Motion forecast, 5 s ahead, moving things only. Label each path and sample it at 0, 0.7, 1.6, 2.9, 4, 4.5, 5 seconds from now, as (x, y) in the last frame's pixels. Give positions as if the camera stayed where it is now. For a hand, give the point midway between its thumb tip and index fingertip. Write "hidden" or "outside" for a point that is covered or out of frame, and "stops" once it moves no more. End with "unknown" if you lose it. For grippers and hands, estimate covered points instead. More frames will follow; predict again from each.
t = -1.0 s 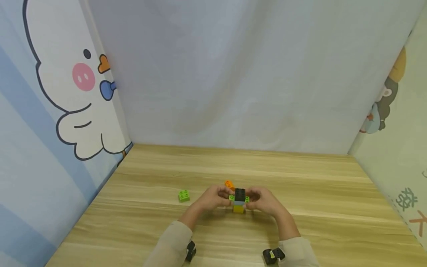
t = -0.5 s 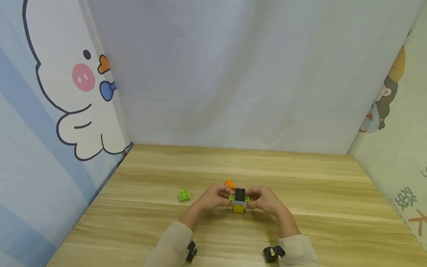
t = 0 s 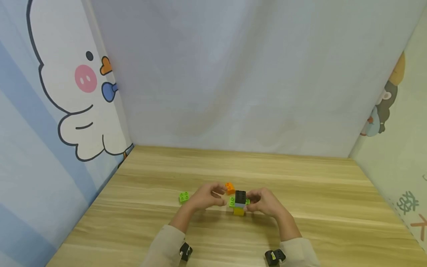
left hand: (224, 193) (214, 194) (199, 194) (184, 193) (183, 195) (182, 194) (187, 193)

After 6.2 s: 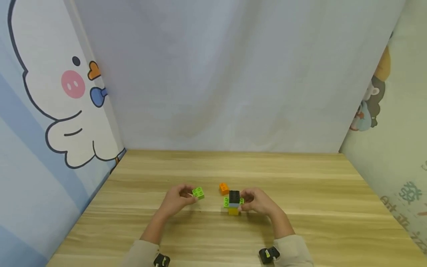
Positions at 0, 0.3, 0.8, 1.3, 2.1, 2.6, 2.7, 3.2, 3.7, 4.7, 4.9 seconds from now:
lime green square brick: (198, 193) (204, 195) (210, 193) (220, 190) (232, 190) (235, 190) stops
left hand: (195, 191) (200, 192) (206, 190) (215, 187) (227, 186) stops

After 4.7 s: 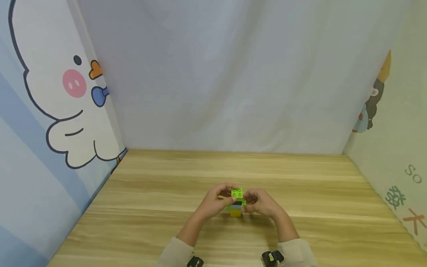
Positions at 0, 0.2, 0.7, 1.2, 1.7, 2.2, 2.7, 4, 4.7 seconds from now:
left hand: (234, 189) (231, 188) (223, 187) (220, 184) (220, 183) (221, 187) (221, 187) (220, 183) (219, 180)

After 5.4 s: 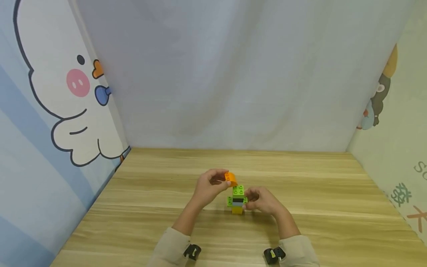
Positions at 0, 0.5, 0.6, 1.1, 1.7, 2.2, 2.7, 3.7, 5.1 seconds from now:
lime green square brick: (238, 192) (238, 192) (238, 192) (238, 192) (238, 192) (238, 192) (238, 192) (239, 191) (235, 177)
orange curved brick: (231, 179) (237, 182) (237, 182) (239, 184) (238, 185) (238, 185) (237, 186) (237, 182) (234, 169)
yellow, green, blue and black brick stack: (238, 204) (238, 204) (238, 204) (238, 204) (238, 204) (237, 203) (237, 204) (237, 200) (235, 192)
left hand: (226, 175) (232, 177) (232, 177) (234, 179) (235, 181) (234, 180) (234, 182) (233, 175) (228, 170)
right hand: (239, 199) (239, 199) (239, 199) (239, 199) (239, 199) (239, 199) (239, 199) (238, 195) (236, 183)

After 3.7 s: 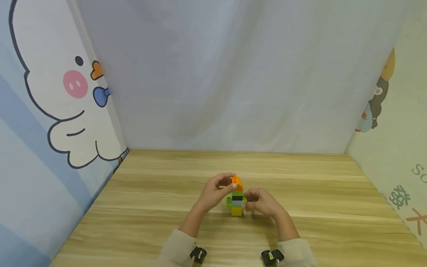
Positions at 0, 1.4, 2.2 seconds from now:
lime green square brick: (238, 194) (235, 179) (233, 180)
orange curved brick: (237, 184) (234, 171) (233, 174)
yellow, green, blue and black brick stack: (237, 203) (235, 195) (234, 195)
right hand: (238, 198) (236, 186) (234, 187)

